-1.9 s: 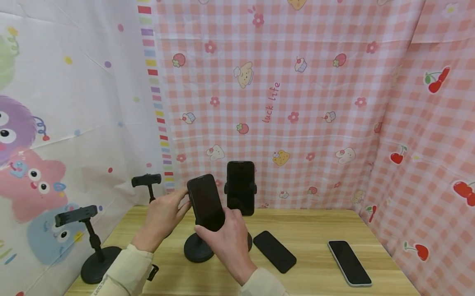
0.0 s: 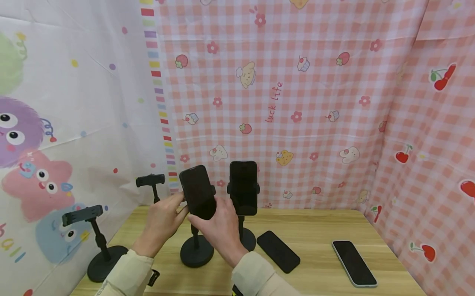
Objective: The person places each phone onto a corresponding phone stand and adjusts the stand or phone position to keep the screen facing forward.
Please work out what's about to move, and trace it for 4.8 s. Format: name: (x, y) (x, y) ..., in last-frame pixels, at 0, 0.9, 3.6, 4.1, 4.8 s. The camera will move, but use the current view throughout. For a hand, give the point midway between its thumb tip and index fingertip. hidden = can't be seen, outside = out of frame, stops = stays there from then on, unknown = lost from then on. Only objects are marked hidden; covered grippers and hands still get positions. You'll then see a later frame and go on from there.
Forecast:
black smartphone: (198, 192) (196, 192) (263, 182) (263, 176) (295, 190)
black smartphone: (243, 187) (243, 187) hidden hidden (261, 184)
black phone stand: (244, 235) (244, 235) (259, 248) (253, 239) (244, 226)
left hand: (192, 198) (190, 198) (292, 286) unknown
right hand: (200, 204) (199, 203) (259, 197) (258, 192) (285, 200)

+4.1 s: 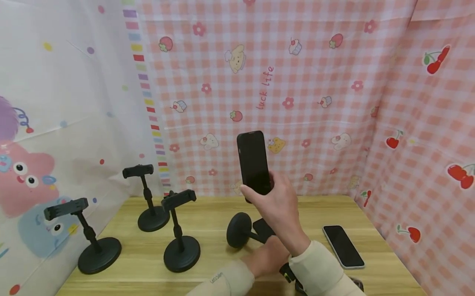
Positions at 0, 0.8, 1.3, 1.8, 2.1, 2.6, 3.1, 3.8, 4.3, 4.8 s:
black smartphone: (254, 164) (286, 177) (276, 192) (200, 197) (177, 198) (181, 195) (182, 194) (184, 195) (183, 194) (196, 185)
black phone stand: (180, 237) (180, 237) (180, 237) (180, 237) (176, 250) (178, 246) (179, 244) (182, 239) (188, 234) (201, 223)
black phone stand: (244, 227) (235, 215) (237, 213) (222, 208) stops
right hand: (248, 180) (276, 188) (268, 203) (200, 210) (180, 209) (181, 209) (185, 204) (189, 190) (190, 191) (204, 183)

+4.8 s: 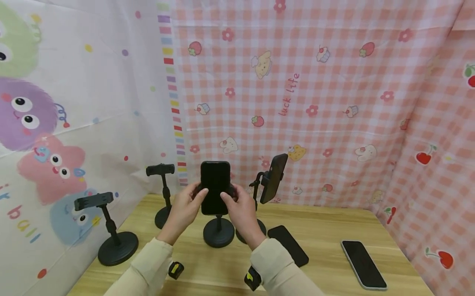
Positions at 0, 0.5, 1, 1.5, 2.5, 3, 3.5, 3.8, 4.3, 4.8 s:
left hand: (208, 185) (209, 179) (211, 177) (211, 179) (215, 201) (213, 213) (207, 226) (201, 234) (190, 238) (186, 236)
right hand: (223, 186) (228, 187) (232, 195) (235, 201) (249, 214) (255, 220) (265, 232) (275, 244) (291, 272) (292, 276)

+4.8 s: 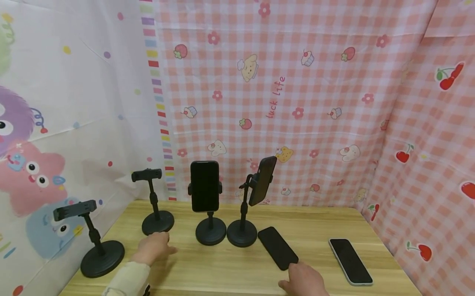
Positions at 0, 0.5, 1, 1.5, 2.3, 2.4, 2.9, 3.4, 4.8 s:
black phone stand: (155, 205) (155, 205) (155, 205) (155, 205) (155, 205) (154, 205) (155, 205) (155, 207) (160, 221)
left hand: (175, 242) (168, 234) (160, 227) (157, 216) (156, 194) (156, 193) (158, 191) (156, 192) (160, 203)

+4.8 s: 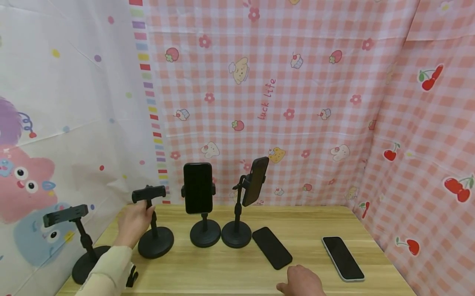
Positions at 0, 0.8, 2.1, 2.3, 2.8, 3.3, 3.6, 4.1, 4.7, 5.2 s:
black phone stand: (154, 224) (167, 235) (200, 249) (206, 249) (222, 246) (228, 246) stops
left hand: (154, 206) (167, 218) (201, 228) (207, 227) (225, 222) (229, 228) (228, 230) (228, 213) (234, 214) (236, 214)

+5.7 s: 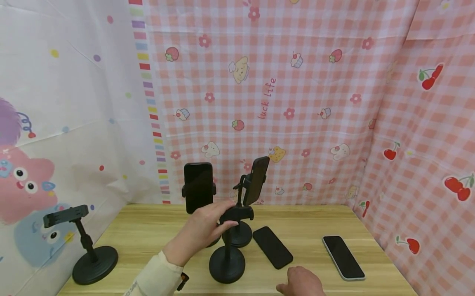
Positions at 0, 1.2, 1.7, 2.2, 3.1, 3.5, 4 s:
right hand: (280, 283) (282, 265) (280, 254) (275, 251) (271, 252) (271, 252) (274, 255)

